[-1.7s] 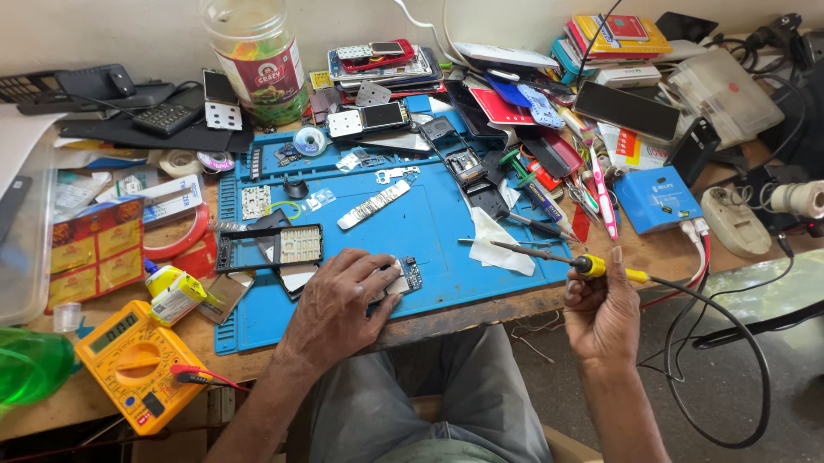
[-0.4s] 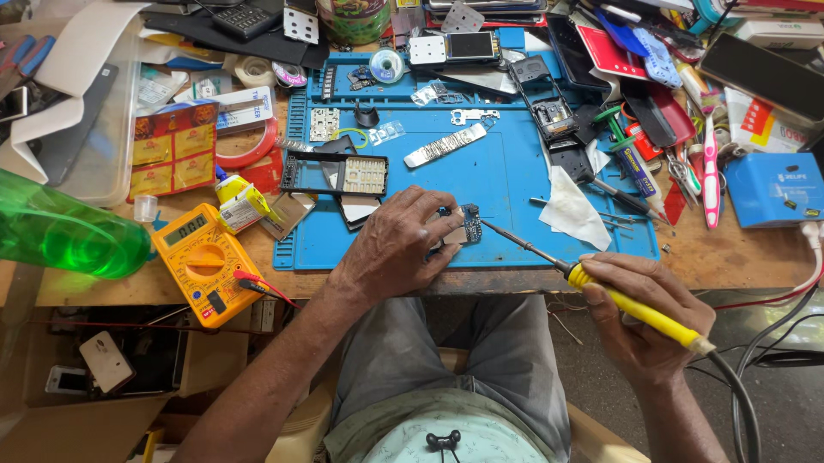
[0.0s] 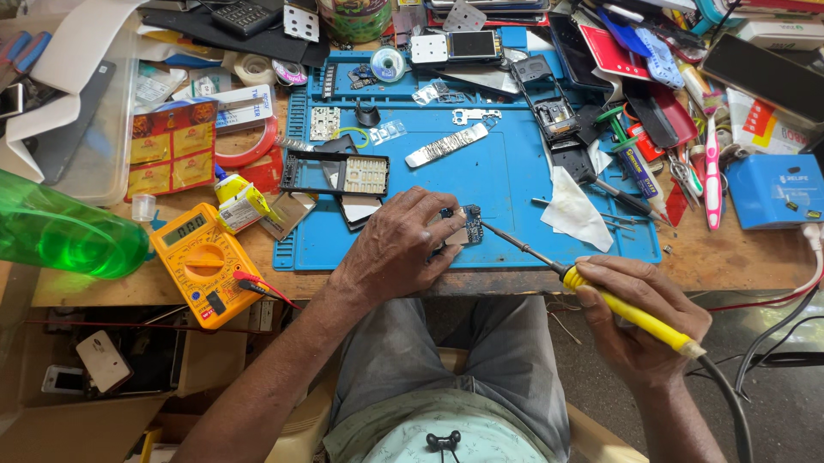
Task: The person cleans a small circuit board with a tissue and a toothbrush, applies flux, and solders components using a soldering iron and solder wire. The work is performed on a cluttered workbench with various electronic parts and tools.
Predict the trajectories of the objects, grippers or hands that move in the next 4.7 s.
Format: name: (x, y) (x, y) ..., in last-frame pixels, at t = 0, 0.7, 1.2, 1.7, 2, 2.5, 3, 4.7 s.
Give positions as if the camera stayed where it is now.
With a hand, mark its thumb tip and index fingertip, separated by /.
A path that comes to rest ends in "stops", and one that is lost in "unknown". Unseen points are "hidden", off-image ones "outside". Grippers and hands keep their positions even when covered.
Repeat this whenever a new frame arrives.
yellow soldering iron: (597, 291) (591, 294) (588, 292) (586, 286) (583, 281) (584, 273) (585, 268) hidden
left hand: (457, 246)/(458, 218) (457, 244)/(457, 221) (455, 244)/(456, 218) (458, 245)/(456, 222) (458, 244)/(457, 222) (459, 245)/(457, 223) (458, 246)/(457, 222) (441, 238)/(453, 218)
right hand: (585, 282)/(588, 265) (578, 286)/(583, 269) (573, 283)/(580, 266) (573, 278)/(580, 263) (569, 272)/(577, 257) (570, 262)/(576, 247) (570, 257)/(575, 242) unknown

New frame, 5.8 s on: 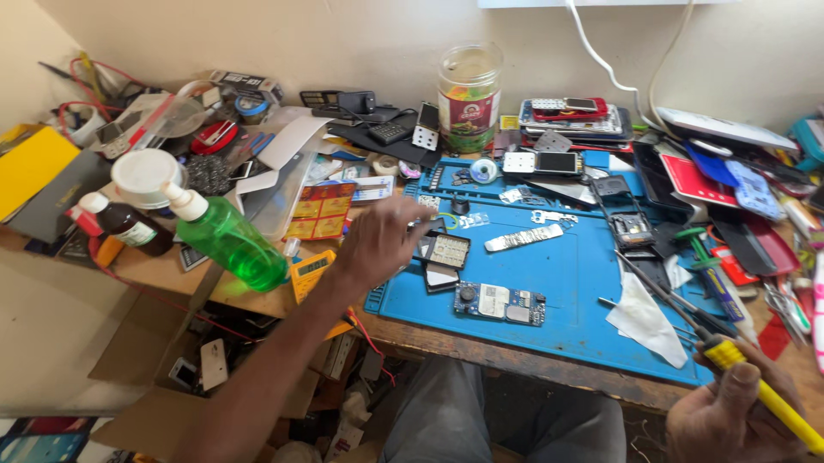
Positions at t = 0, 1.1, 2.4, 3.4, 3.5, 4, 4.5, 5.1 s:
yellow soldering iron: (731, 363) (741, 388) (668, 386) (650, 356) (648, 358) (647, 361) (678, 371) (676, 384)
small round teal solder wick spool: (483, 170) (519, 338) (538, 348) (538, 349) (538, 349) (539, 350) (535, 352) (516, 330)
left hand: (434, 224)/(437, 211) (524, 366)/(539, 328) (545, 370)/(543, 333) (546, 370)/(543, 335) (546, 371)/(544, 336) (546, 372)/(543, 339) (541, 379)/(541, 340) (524, 341)/(519, 320)
right hand: (741, 377)/(727, 361) (754, 394)/(744, 379) (647, 371)/(654, 353) (620, 349)/(627, 330) (619, 352)/(625, 331) (618, 353)/(624, 331) (660, 353)/(666, 341) (655, 367)/(661, 352)

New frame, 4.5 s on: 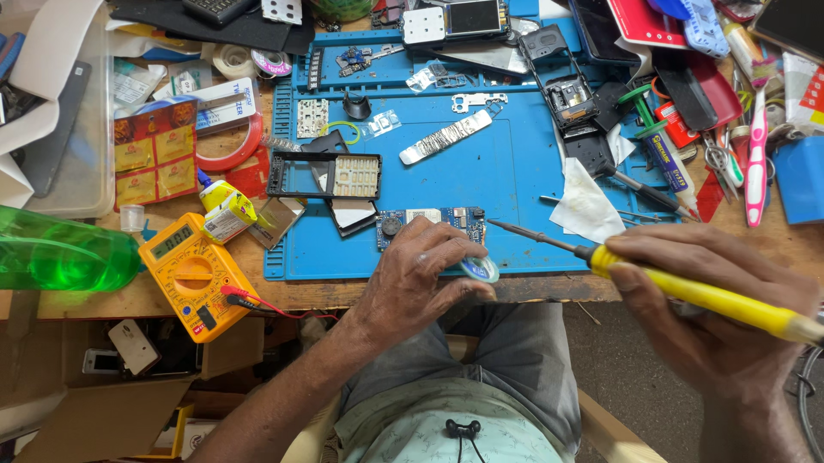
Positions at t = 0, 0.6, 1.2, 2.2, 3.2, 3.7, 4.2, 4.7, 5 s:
yellow soldering iron: (637, 274) (632, 284) (623, 284) (629, 219) (632, 271) (625, 284) (622, 306) (614, 313) (647, 307)
small round teal solder wick spool: (478, 268) (455, 250) (459, 246) (460, 244) (466, 258) stops
left hand: (489, 300)/(483, 255) (465, 262)/(456, 241) (472, 254)/(470, 235) (475, 253)/(475, 236) (473, 270)/(476, 252) stops
right hand: (618, 256)/(624, 241) (610, 269)/(616, 250) (597, 275)/(603, 254) (604, 221)/(603, 203) (605, 263)/(607, 246) (598, 277)/(601, 255) (594, 301)/(599, 275) (590, 310)/(595, 280) (615, 296)/(622, 274)

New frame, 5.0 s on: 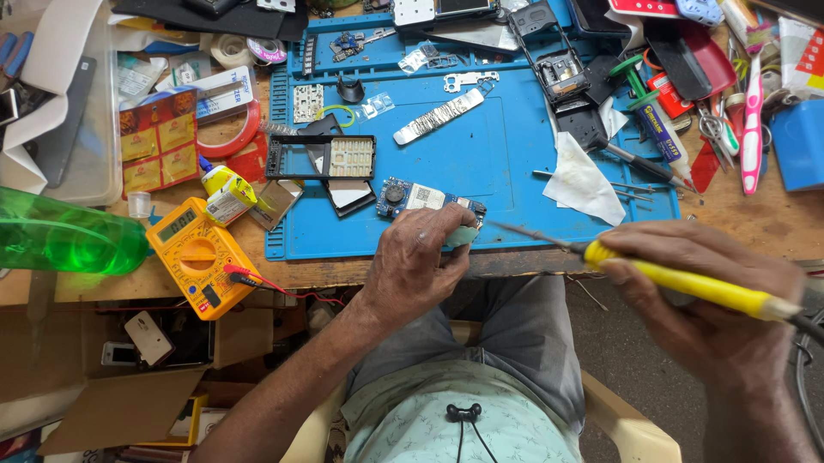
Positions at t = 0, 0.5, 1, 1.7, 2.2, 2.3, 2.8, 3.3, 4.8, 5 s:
yellow soldering iron: (636, 268) (616, 269) (624, 245) (611, 268) (646, 264) (639, 266) (669, 240) (598, 239) (602, 260) (601, 260)
small blue circuit board: (431, 202) (432, 203) (432, 203) (432, 203) (432, 205) (432, 205) (425, 199) (427, 203) (435, 167) (435, 168)
small round teal solder wick spool: (461, 235) (463, 239) (464, 240) (464, 242) (462, 251) (458, 253) (458, 243) (455, 248) (444, 218) (448, 219)
left hand: (469, 244)/(471, 226) (471, 248)/(471, 230) (471, 247)/(471, 232) (470, 248)/(473, 235) (471, 255)/(471, 237) (466, 256)/(465, 241) (472, 249)/(467, 235) (470, 257)/(464, 245) (444, 223)/(451, 201) (446, 224)/(456, 210)
right hand: (605, 259)/(612, 236) (592, 261)/(598, 238) (601, 249)/(602, 221) (591, 273)/(590, 241) (624, 252)/(627, 230) (620, 255)/(623, 232) (657, 238)/(661, 221) (585, 247)/(592, 223) (583, 250)/(582, 228) (581, 250)/(579, 228)

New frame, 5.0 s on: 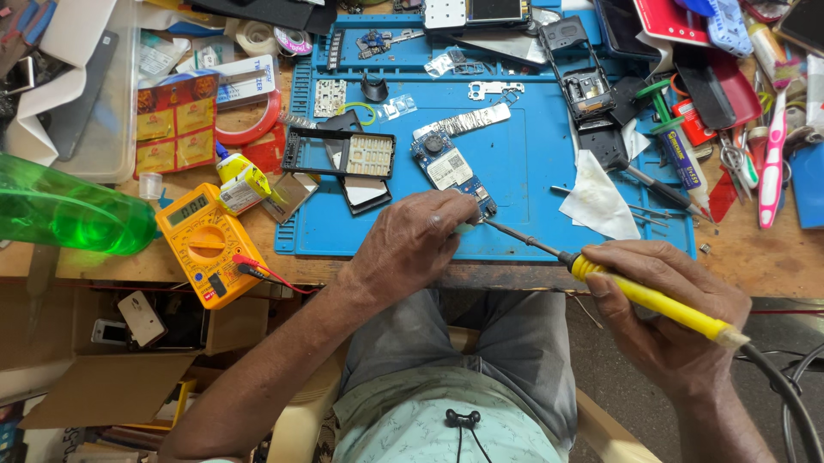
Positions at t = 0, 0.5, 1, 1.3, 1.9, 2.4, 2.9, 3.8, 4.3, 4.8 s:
yellow soldering iron: (615, 283) (622, 258) (625, 245) (626, 246) (611, 274) (617, 276) (613, 278) (624, 268) (618, 285) (612, 280)
small round teal solder wick spool: (461, 228) (465, 230) (461, 232) (460, 234) (459, 240) (458, 239) (460, 241) (453, 238) (444, 213) (445, 213)
left hand: (458, 232)/(470, 219) (459, 231)/(473, 221) (460, 237)/(470, 222) (460, 238)/(469, 223) (462, 241)/(468, 233) (463, 242)/(469, 230) (462, 244)/(468, 235) (463, 244)/(465, 227) (462, 221)/(458, 209) (462, 221)/(458, 207)
right hand: (595, 271)/(595, 249) (598, 253)/(600, 230) (597, 240)/(599, 220) (600, 240)/(602, 221) (586, 266)/(592, 239) (589, 267)/(596, 244) (585, 270)/(592, 248) (603, 264)/(606, 240) (595, 272)/(599, 252) (588, 268)/(594, 249)

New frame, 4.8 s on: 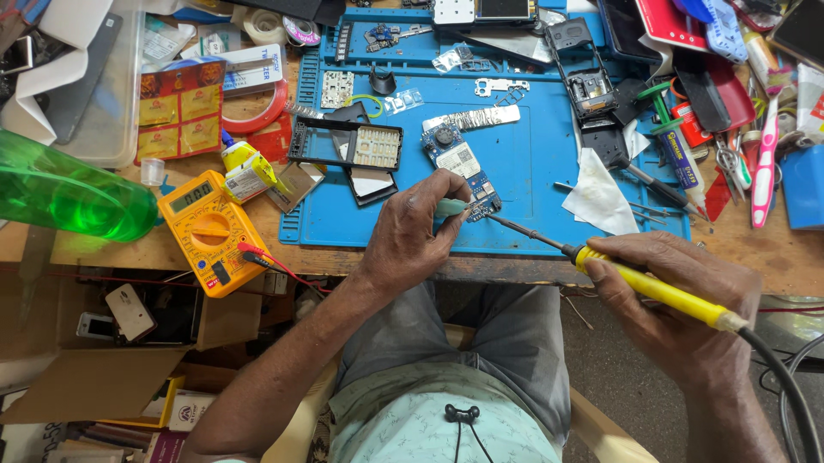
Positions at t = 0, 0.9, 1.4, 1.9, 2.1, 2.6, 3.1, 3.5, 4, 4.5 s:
yellow soldering iron: (615, 273) (649, 283) (668, 281) (662, 275) (669, 279) (671, 283) (645, 285) (622, 291) (611, 285) (607, 280)
small round teal solder wick spool: (451, 206) (475, 64) (453, 211) (451, 88) (425, 74) (463, 222) hidden hidden hidden hidden
white strip wound with solder wire: (471, 120) (471, 120) (471, 120) (422, 58) (382, 51) (400, 84) stops
left hand: (467, 214)/(464, 200) (506, 86)/(497, 61) (455, 213)/(460, 195) (449, 104)/(455, 82) (424, 85)/(432, 67) (455, 223)/(472, 202) (468, 229)/(483, 218) (479, 231)/(486, 217) (480, 233)/(487, 217) (469, 230)/(481, 216)
right hand: (593, 261)/(598, 242) (639, 275)/(645, 249) (661, 267)/(665, 252) (656, 266)/(661, 241) (665, 270)/(669, 247) (666, 270)/(670, 258) (632, 276)/(640, 251) (598, 283)/(610, 256) (588, 278)/(598, 253) (583, 276)/(587, 249)

